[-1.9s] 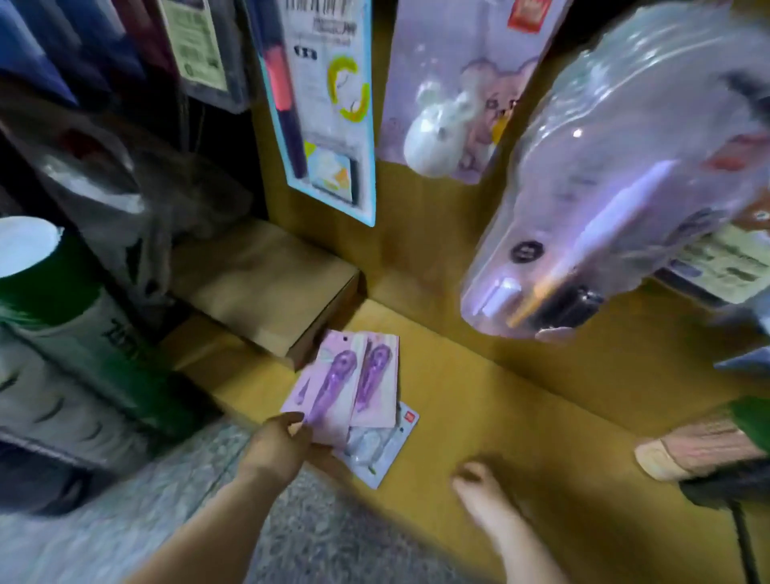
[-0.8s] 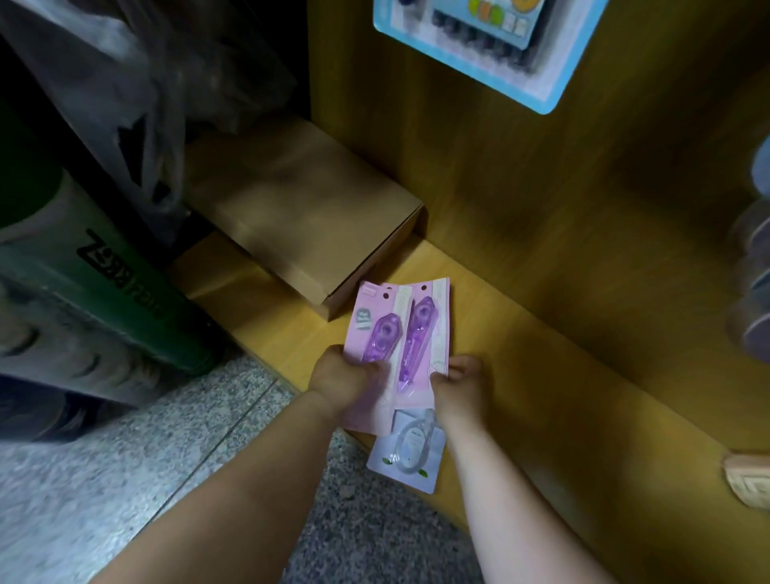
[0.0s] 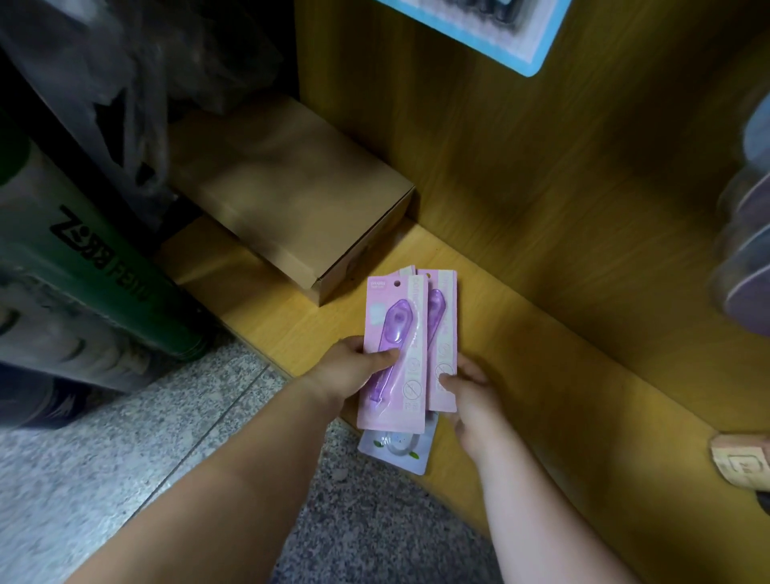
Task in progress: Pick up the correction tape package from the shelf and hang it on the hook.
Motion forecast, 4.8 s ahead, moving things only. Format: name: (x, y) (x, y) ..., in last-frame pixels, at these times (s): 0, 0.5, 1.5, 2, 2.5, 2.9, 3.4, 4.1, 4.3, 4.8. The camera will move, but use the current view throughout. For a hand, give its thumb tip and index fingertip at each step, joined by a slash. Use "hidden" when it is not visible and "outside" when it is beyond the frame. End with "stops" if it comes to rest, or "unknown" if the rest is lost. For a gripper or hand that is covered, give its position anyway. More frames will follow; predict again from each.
pink card with purple correction tape: (393, 353) (430, 396) hidden hidden hidden hidden hidden hidden hidden hidden
left hand: (400, 351)/(392, 349) (466, 412)/(429, 364) unknown
right hand: (436, 380)/(434, 353) (451, 431)/(442, 391) unknown

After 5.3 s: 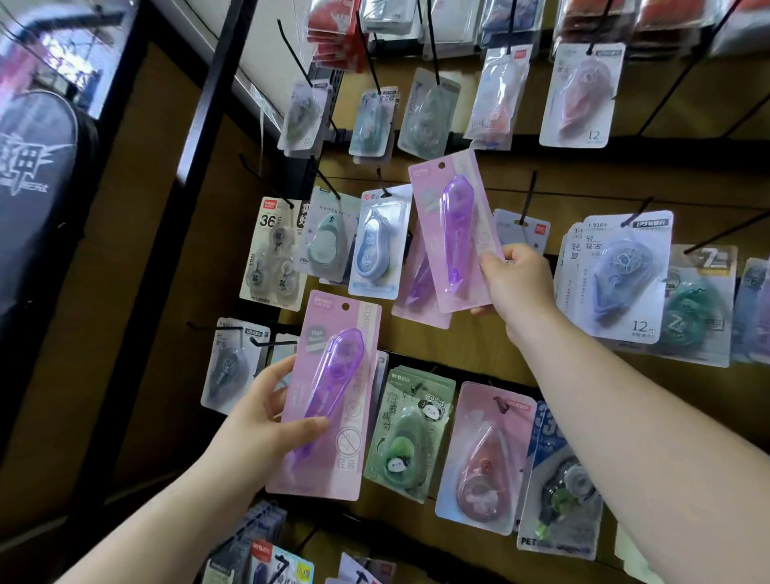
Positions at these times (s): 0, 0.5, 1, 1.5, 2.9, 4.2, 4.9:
pink card with purple correction tape: (457, 231) (459, 253) (444, 257) (444, 257) hidden hidden hidden
pink card with purple correction tape: (327, 395) (325, 397) (328, 396) (395, 337) (446, 250) (444, 263) (444, 263)
left hand: (332, 424)/(320, 355) (333, 424)/(317, 358) (332, 421)/(321, 356) (387, 380)/(378, 349) (437, 297)/(418, 275) outside outside
right hand: (483, 247)/(480, 256) (479, 268)/(476, 275) (455, 293)/(477, 251) (419, 303)/(420, 324) (465, 260)/(472, 219) (459, 392)/(441, 386) outside

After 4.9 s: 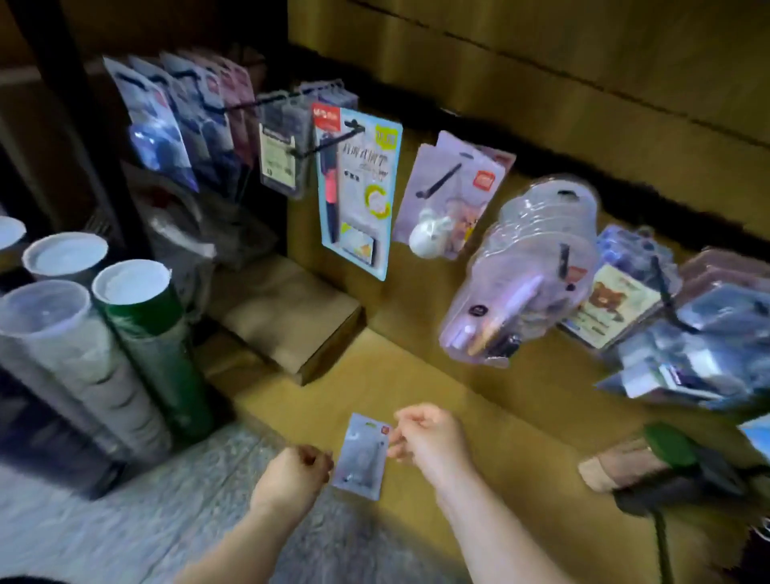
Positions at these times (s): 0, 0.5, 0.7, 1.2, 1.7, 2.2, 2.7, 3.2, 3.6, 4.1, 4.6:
pale blue card with white correction tape: (362, 456) (362, 456) (360, 454) (328, 462) (354, 418) hidden hidden hidden hidden hidden hidden
left hand: (327, 451)/(333, 480) (341, 466)/(318, 456) (345, 473)/(324, 467) (321, 480)/(312, 485) (335, 478)/(321, 481) unknown
right hand: (405, 425)/(395, 425) (365, 462)/(395, 433) (357, 464)/(376, 432) (342, 446)/(355, 432) (380, 417)/(388, 382) unknown

